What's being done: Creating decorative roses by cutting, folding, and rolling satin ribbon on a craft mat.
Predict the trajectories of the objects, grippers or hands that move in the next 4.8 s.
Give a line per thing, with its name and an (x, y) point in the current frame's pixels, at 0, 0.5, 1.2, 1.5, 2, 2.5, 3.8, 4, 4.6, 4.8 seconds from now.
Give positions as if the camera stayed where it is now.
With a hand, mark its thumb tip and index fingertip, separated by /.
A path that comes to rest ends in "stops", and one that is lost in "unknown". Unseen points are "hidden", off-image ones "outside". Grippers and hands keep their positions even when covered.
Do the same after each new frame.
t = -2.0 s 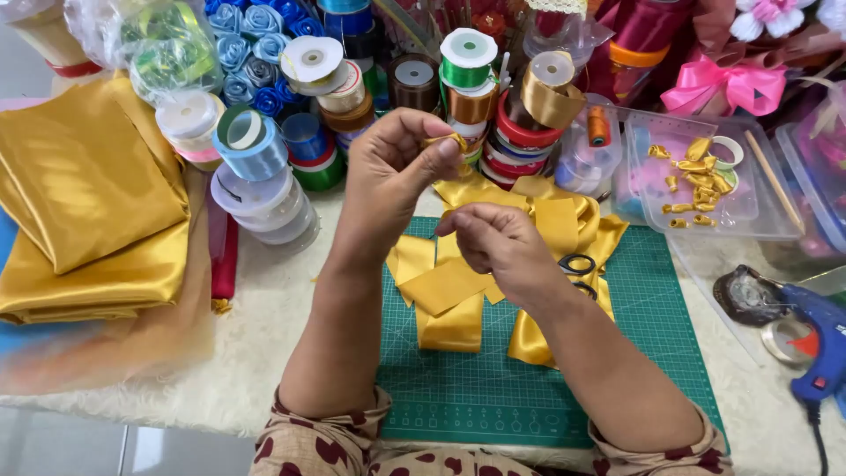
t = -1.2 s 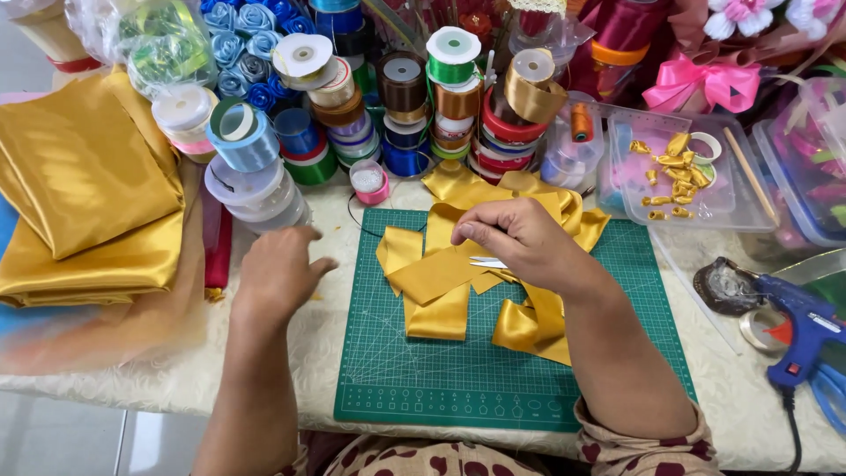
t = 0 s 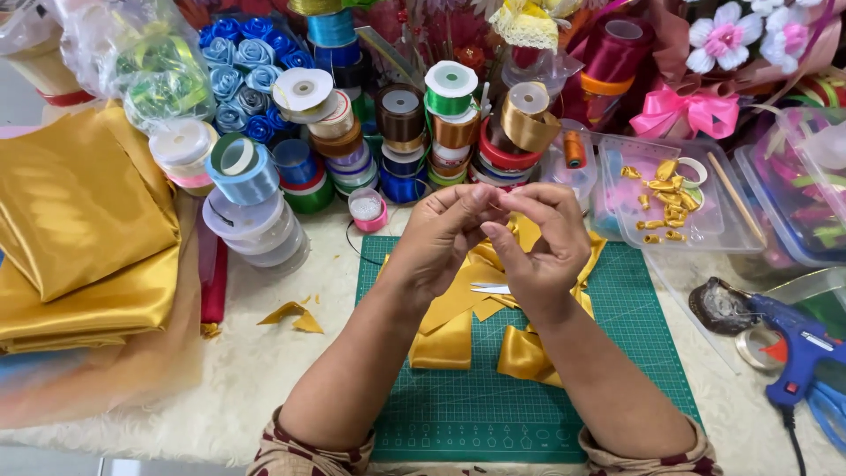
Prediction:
thin orange thread: hidden hidden hidden hidden hidden hidden hidden hidden (480, 205) (420, 170)
left hand: (483, 186)/(497, 192) (503, 212)/(501, 213) (485, 234)/(483, 230) (493, 240)/(491, 237) (504, 239)/(500, 234) (514, 238)/(508, 219) (509, 224)/(507, 218) (502, 216)/(499, 218) (416, 189)/(422, 199) (290, 168)/(299, 177)
right hand: (485, 220)/(502, 196) (509, 210)/(510, 210) (490, 230)/(489, 230) (495, 232)/(494, 231) (505, 230)/(514, 225) (515, 218)/(514, 220) (515, 216)/(507, 214) (514, 212)/(506, 217) (534, 216)/(534, 216) (554, 172)/(552, 174)

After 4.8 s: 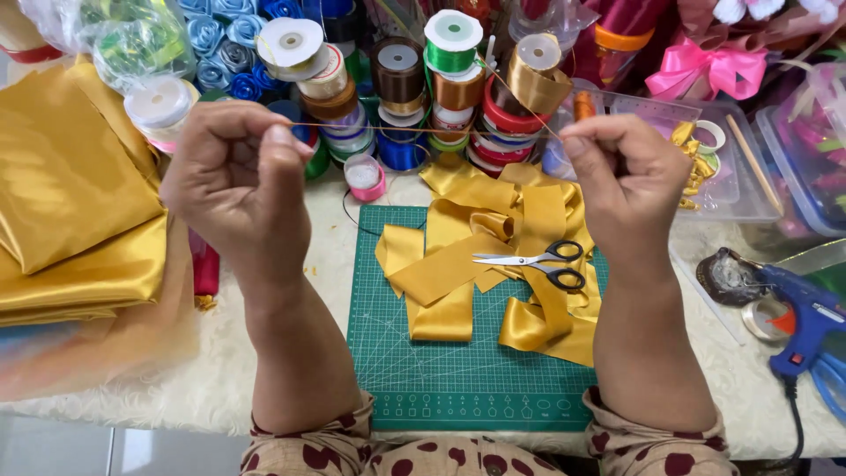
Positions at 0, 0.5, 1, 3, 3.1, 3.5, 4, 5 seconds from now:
thin orange thread: (420, 128) (320, 48) (254, 64) hidden hidden hidden hidden hidden
gold satin ribbon strip: (447, 268) (447, 268) (447, 268) (447, 268) (447, 268) (434, 249) (391, 137) (385, 108)
left hand: (276, 125)/(286, 135) (87, 155)/(100, 159) outside (457, 275)/(448, 246) (451, 274)/(448, 246) (446, 215)/(436, 220) (376, 115)/(375, 73) (379, 142)/(355, 81)
right hand: (567, 131)/(565, 134) outside outside unknown

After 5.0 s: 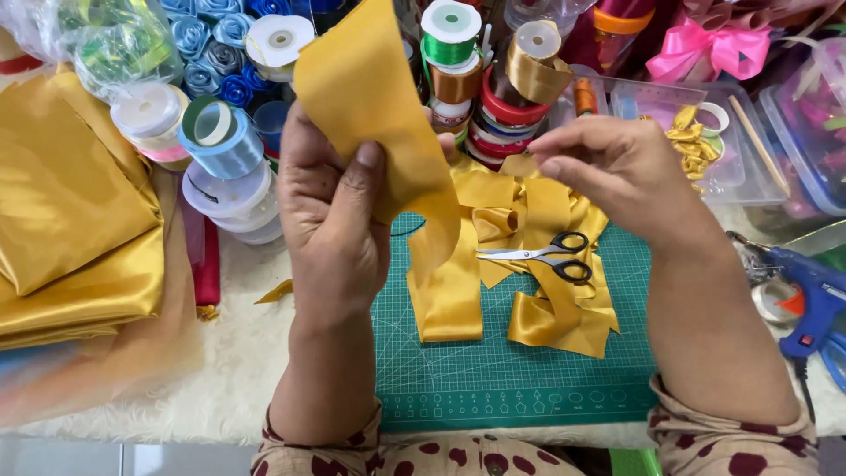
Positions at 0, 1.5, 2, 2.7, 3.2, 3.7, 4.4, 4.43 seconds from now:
gold satin ribbon strip: (381, 119) (505, 196) (496, 198) (486, 202) (483, 174) (521, 248) (528, 248) (530, 248)
left hand: (374, 147)/(345, 83) (484, 154)/(503, 135) (471, 157)/(492, 127) (461, 141)/(466, 124) (470, 154)/(475, 126) (482, 167)/(480, 123) (498, 177)/(490, 111) (500, 178)/(491, 110)
right hand: (548, 161)/(536, 143) (508, 160)/(502, 150) (494, 171)/(493, 148) (499, 171)/(500, 135) (472, 196)/(490, 130) (498, 180)/(491, 161) (513, 162)/(506, 150) (514, 162)/(508, 150)

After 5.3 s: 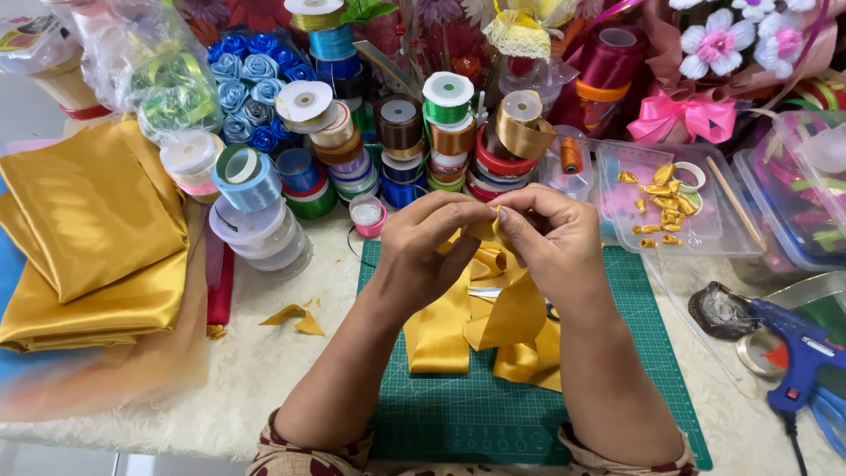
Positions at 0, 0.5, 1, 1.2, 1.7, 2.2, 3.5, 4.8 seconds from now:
left hand: (482, 222)/(499, 210) (466, 219)/(489, 220) (484, 222)/(486, 198) (487, 216)/(487, 203) (486, 213)/(493, 204) (485, 204)/(492, 200) (480, 204)/(478, 201) (498, 207)/(497, 197)

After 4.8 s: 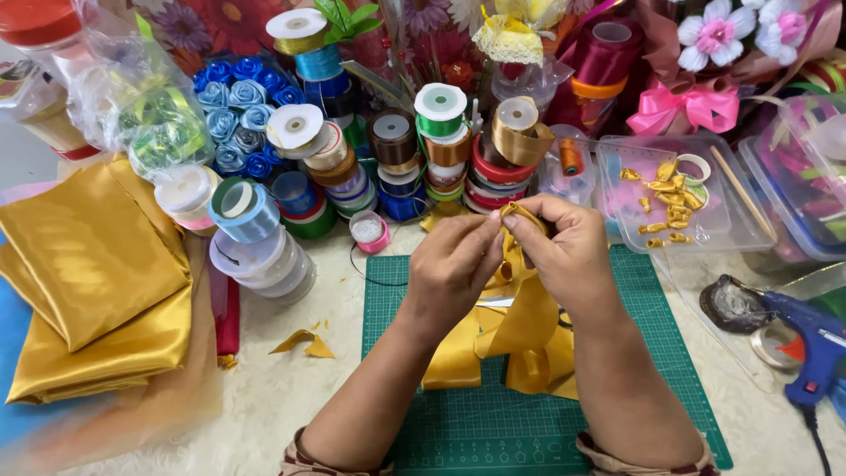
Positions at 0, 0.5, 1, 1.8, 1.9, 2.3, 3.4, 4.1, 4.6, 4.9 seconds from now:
gold satin ribbon strip: (526, 297) (533, 299) (517, 276) (516, 268) (516, 268) (516, 268) (519, 260) (516, 254) (505, 233) (511, 234)
left hand: (503, 229)/(502, 219) (490, 233)/(490, 227) (484, 228)/(484, 226) (493, 223)/(498, 222) (497, 224)/(501, 221) (500, 238)/(498, 223) (506, 240)/(502, 229) (492, 236)/(490, 234) (483, 230)/(484, 237) (493, 228)/(492, 234)
right hand: (506, 217)/(500, 218) (506, 236)/(502, 216) (508, 232)/(504, 216) (495, 227)/(493, 228) (498, 226)/(495, 227) (510, 236)/(503, 234) (517, 224)/(505, 228) (511, 232)/(503, 226) (500, 227)/(493, 232) (493, 222)/(491, 227)

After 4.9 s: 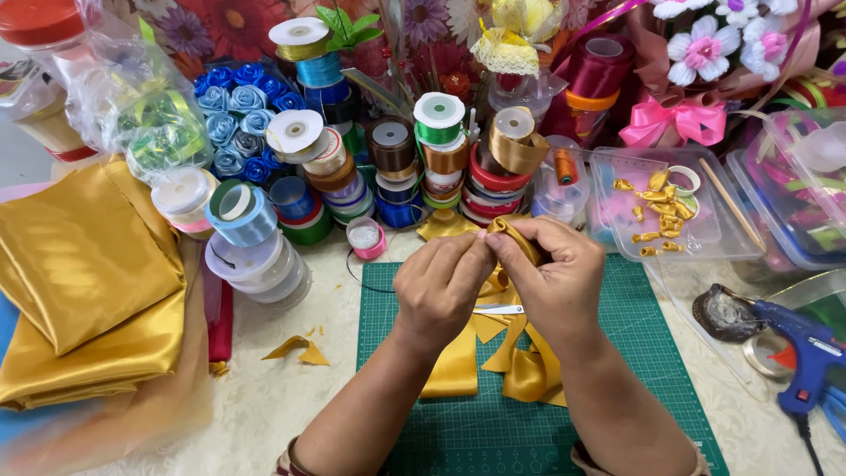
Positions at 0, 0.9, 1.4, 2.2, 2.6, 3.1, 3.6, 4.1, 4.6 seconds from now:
gold satin ribbon strip: (510, 238) (515, 246) (517, 240) (521, 249) (518, 249) (521, 251) (513, 255) (518, 263) (515, 252)
left hand: (492, 232)/(491, 238) (499, 253)/(496, 238) (495, 240)/(494, 233) (488, 244)/(494, 240) (490, 246)/(496, 244) (480, 247)/(486, 249) (471, 241)/(476, 245) (474, 243)/(479, 243) (488, 246)/(491, 246)
right hand: (493, 226)/(491, 231) (498, 236)/(495, 241) (507, 235)/(501, 236) (519, 241)/(507, 243) (519, 242)/(514, 240) (516, 244)/(514, 230) (524, 245)/(510, 236) (511, 245)/(502, 243) (508, 240)/(503, 243)

